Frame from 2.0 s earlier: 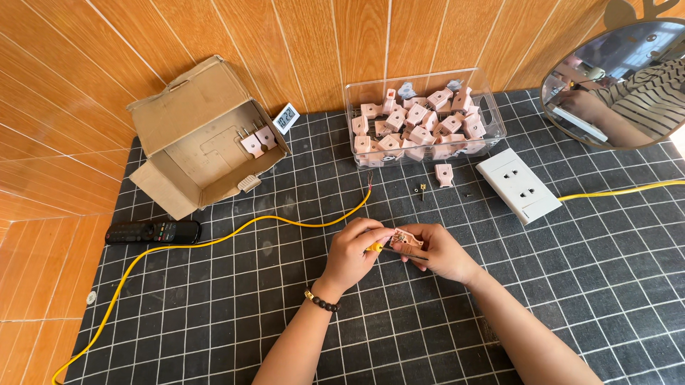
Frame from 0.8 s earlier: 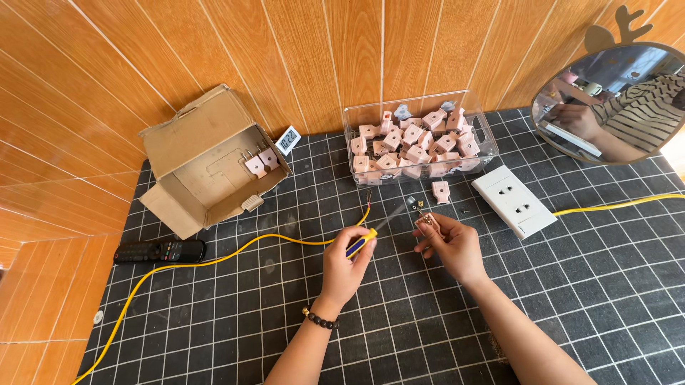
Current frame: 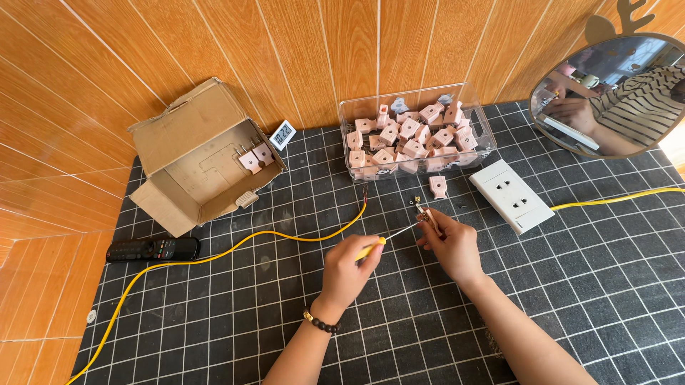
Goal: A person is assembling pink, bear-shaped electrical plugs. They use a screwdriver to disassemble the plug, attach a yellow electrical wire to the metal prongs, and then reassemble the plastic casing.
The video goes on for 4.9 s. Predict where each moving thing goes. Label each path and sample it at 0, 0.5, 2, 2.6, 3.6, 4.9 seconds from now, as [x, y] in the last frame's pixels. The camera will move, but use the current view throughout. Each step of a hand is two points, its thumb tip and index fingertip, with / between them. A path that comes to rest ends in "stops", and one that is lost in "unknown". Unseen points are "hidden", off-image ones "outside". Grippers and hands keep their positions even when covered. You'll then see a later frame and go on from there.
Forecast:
yellow and blue screwdriver: [379, 242] [379, 241] [376, 240] [365, 230] [363, 255] [362, 262]
pink plug body: [427, 218] [427, 219] [427, 218] [427, 204] [409, 242] [396, 253]
metal plug prong: [416, 201] [416, 201] [416, 201] [415, 200] [390, 248] [382, 247]
left hand: [378, 244]/[380, 242] [376, 244]/[378, 235] [374, 250]/[386, 239] [358, 230]/[364, 222] [384, 249]/[389, 240] [375, 242]/[381, 244]
right hand: [423, 223]/[423, 208] [422, 224]/[424, 211] [422, 223]/[425, 209] [429, 201]/[420, 210] [409, 229]/[397, 242] [391, 253]/[382, 253]

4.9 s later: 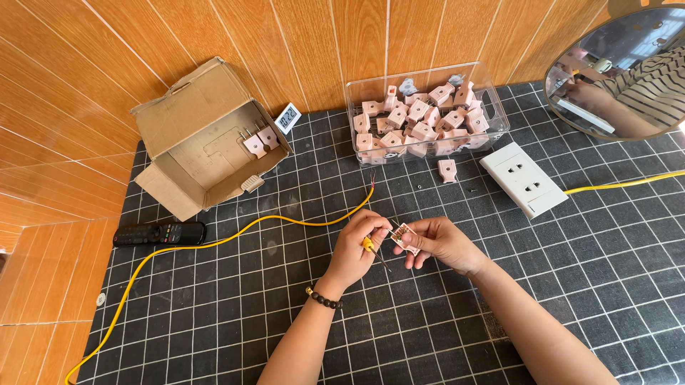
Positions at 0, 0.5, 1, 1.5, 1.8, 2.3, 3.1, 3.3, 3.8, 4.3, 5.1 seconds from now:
yellow and blue screwdriver: [370, 246] [368, 218] [387, 223] [386, 221] [388, 219] [388, 220] [363, 212] [362, 210] [358, 217] [353, 225] [353, 225]
pink plug body: [406, 237] [421, 212] [441, 196] [439, 196] [435, 197] [434, 198] [439, 195] [433, 199] [423, 208] [422, 209] [400, 222]
pink plug cover: [447, 170] [447, 170] [447, 170] [447, 170] [447, 170] [447, 170] [447, 170] [436, 185] [409, 221] [400, 234] [395, 221]
left hand: [384, 226]/[390, 228] [382, 224]/[369, 211] [388, 228]/[386, 215] [384, 225]/[385, 221] [382, 229]/[388, 219] [385, 229]/[389, 219] [362, 225]/[365, 216] [362, 225]/[365, 216] [394, 240]/[401, 229] [404, 254]/[407, 236] [403, 237]/[401, 220]
right hand: [400, 237]/[391, 238] [415, 214]/[410, 210] [435, 198]/[434, 190] [432, 200]/[435, 190] [428, 203]/[434, 190] [428, 203]/[433, 190] [432, 199]/[442, 195] [430, 207]/[439, 204] [421, 207]/[419, 210] [418, 205]/[412, 212] [409, 213]/[393, 214]

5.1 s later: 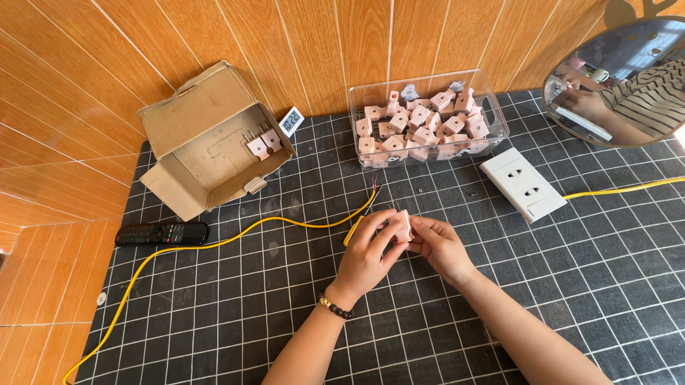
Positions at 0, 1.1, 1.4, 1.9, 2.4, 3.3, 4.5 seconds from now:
pink plug body: [402, 226] [415, 211] [409, 230] [437, 211] [417, 231] [425, 213] [402, 226]
left hand: [405, 241]/[403, 223] [401, 241]/[404, 229] [394, 235]/[400, 227] [390, 232]/[398, 226] [385, 229]/[392, 226] [397, 248]/[400, 246] [396, 234]/[396, 230]
right hand: [410, 217]/[395, 218] [413, 217]/[416, 195] [411, 235]/[409, 219] [434, 218]/[446, 207] [415, 232]/[412, 229] [418, 218]/[420, 210] [393, 240]/[396, 224]

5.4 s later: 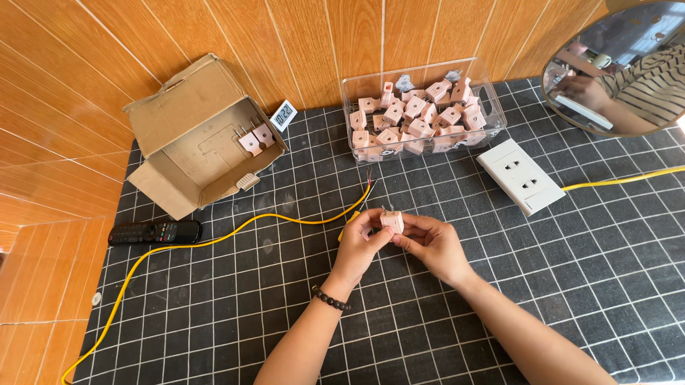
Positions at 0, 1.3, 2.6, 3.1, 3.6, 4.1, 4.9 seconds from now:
yellow and blue screwdriver: [353, 218] hidden hidden [356, 214] [372, 217] [380, 221] [379, 220]
pink plug body: [392, 222] [385, 220] [395, 222] [426, 195] stops
left hand: [393, 230]/[388, 212] [387, 223]/[384, 209] [392, 226]/[388, 210] [354, 228]/[356, 213] [376, 220]/[372, 212] [381, 227]/[381, 217] [375, 223]/[377, 215]
right hand: [387, 240]/[390, 214] [403, 225]/[404, 223] [395, 231]/[394, 220] [424, 202]/[423, 195] [426, 199]/[427, 190] [423, 202]/[428, 191] [423, 207]/[434, 196]

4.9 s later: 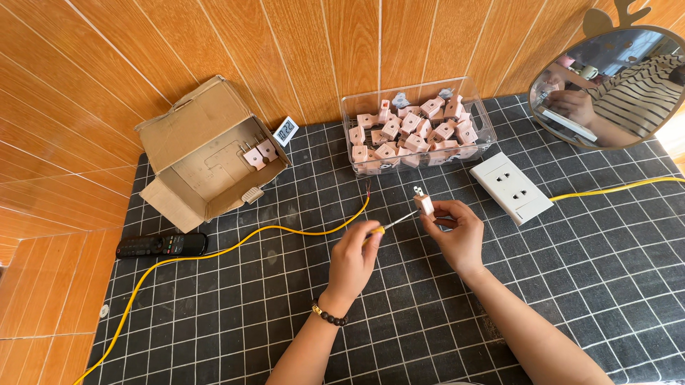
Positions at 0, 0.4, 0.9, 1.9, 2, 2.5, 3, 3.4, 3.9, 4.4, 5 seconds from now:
yellow and blue screwdriver: [380, 230] [380, 232] [381, 233] [382, 229] [380, 234] [379, 232] [383, 238] [388, 242] [397, 239] [383, 234] [375, 248]
pink plug body: [425, 204] [425, 205] [425, 204] [426, 204] [425, 205] [426, 204] [430, 204] [426, 206] [422, 215] [432, 205] [332, 214]
left hand: [376, 233]/[378, 225] [377, 233]/[378, 223] [378, 236]/[379, 224] [381, 234]/[383, 227] [372, 233]/[373, 220] [372, 230]/[378, 228] [379, 234]/[394, 235] [392, 247]/[396, 234] [393, 254]/[398, 237] [384, 246]/[381, 235] [338, 214]/[331, 212]
right hand: [421, 217]/[431, 207] [421, 218]/[431, 207] [421, 217]/[432, 206] [421, 217]/[432, 207] [420, 217]/[432, 207] [421, 218]/[432, 207] [425, 218]/[436, 205] [425, 221]/[433, 208] [424, 229]/[429, 215] [424, 219]/[436, 207] [391, 248]/[391, 229]

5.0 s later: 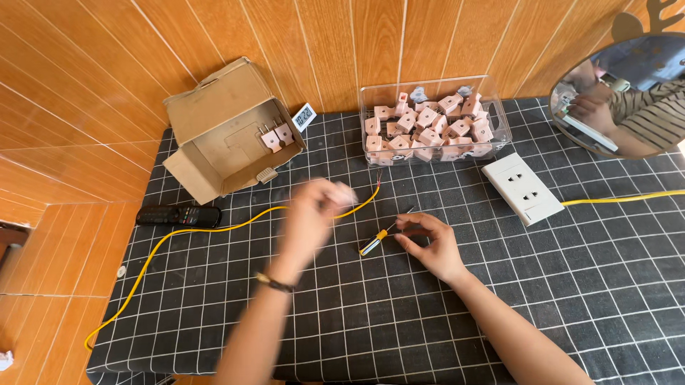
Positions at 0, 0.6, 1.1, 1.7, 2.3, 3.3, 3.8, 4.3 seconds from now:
pink plug body: [341, 197] [253, 145] [255, 144] stops
pink bear-shaped plug: [382, 112] [382, 112] [382, 112] [382, 112] [382, 112] [403, 179] [415, 219] [426, 209]
left hand: [347, 197]/[341, 195] [257, 139]/[247, 131] [257, 138]/[248, 130] [257, 137]/[251, 130] [339, 145]/[339, 138] [390, 84]/[386, 88] [402, 223]/[414, 210] [375, 249]/[376, 235]
right hand: [396, 237]/[398, 218] [401, 227]/[401, 220] [401, 227]/[400, 221] [400, 228]/[398, 223] [399, 229]/[398, 224] [397, 229]/[396, 223] [432, 203]/[404, 222] [435, 204]/[421, 206]

